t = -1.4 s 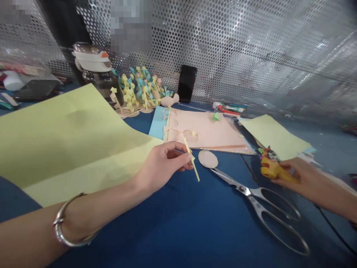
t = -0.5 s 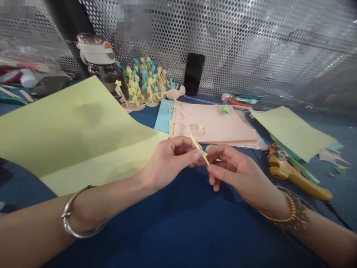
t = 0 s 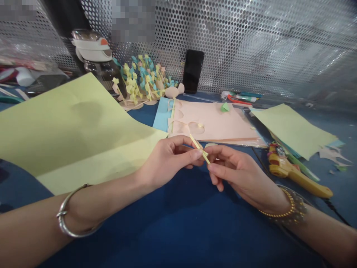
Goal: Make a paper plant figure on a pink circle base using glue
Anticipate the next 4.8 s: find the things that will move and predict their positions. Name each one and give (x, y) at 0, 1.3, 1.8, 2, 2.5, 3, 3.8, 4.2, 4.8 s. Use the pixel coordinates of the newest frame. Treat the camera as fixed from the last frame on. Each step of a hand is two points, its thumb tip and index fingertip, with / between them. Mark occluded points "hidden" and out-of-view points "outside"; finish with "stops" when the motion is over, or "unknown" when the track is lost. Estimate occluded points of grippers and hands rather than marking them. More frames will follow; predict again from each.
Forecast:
thin yellow rolled paper stem: (201, 150) (201, 150) (200, 151) (201, 152) (201, 152) (203, 157) (207, 162) (208, 165) (208, 166)
left hand: (205, 151)/(201, 154) (204, 149)/(200, 156) (206, 151)/(200, 157) (205, 151)/(200, 158) (205, 151)/(200, 158) (207, 153)/(200, 159) (209, 158)/(207, 164) (210, 160)/(208, 166) (210, 161)/(207, 170)
right hand: (206, 165)/(200, 153) (208, 164)/(203, 157) (208, 164)/(204, 158) (208, 164)/(205, 159) (208, 164)/(206, 159) (207, 166)/(206, 160) (211, 159)/(214, 165) (210, 163)/(214, 163) (208, 166)/(214, 164)

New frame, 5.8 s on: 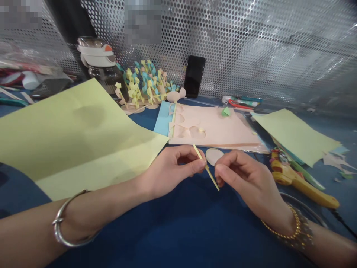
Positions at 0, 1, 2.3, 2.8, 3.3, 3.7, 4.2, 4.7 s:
right hand: (216, 166)/(221, 174) (210, 180)/(211, 171) (210, 183)/(209, 172) stops

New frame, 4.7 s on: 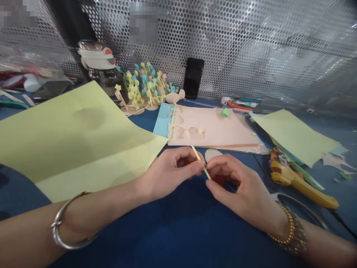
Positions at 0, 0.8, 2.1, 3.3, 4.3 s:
right hand: (208, 183)/(207, 171) (209, 170)/(208, 172) (207, 173)/(208, 178) (208, 168)/(206, 176) (212, 160)/(214, 161)

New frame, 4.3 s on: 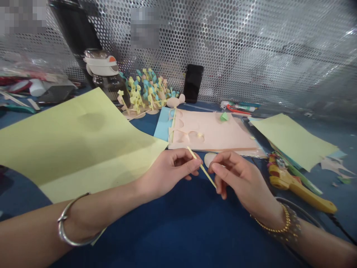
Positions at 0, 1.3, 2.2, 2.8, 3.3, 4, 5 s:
thin yellow rolled paper stem: (202, 167) (202, 167) (203, 169) (207, 172) (207, 175) (207, 178) (208, 180)
left hand: (203, 162)/(200, 170) (202, 163)/(200, 171) (204, 165)/(201, 172) (206, 171)/(207, 171) (206, 175)/(206, 175) (204, 179)/(205, 179) (205, 181)/(205, 180)

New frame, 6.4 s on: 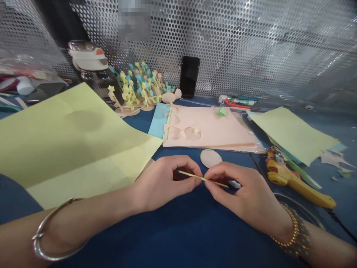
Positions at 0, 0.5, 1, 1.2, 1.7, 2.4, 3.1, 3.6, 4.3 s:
thin yellow rolled paper stem: (203, 179) (203, 177) (204, 179) (204, 178) (204, 179) (204, 178) (204, 179) (204, 178) (209, 171)
right hand: (209, 183)/(206, 184) (210, 179)/(206, 181) (210, 180)/(205, 181) (209, 181)/(205, 182) (209, 181)/(204, 181) (209, 181)/(205, 182) (208, 180)/(204, 181) (207, 180)/(203, 181) (212, 172)/(208, 169)

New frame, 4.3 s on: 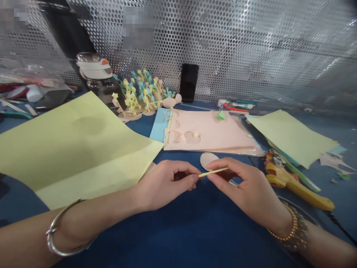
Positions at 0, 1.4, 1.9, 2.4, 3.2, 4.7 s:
thin yellow rolled paper stem: (208, 173) (247, 151) (241, 156) (239, 156) (224, 156) (209, 170)
right hand: (210, 175)/(207, 171) (249, 140)/(240, 154) (242, 146)/(235, 157) (241, 146)/(235, 157) (221, 150)/(220, 161) (211, 157)/(211, 161)

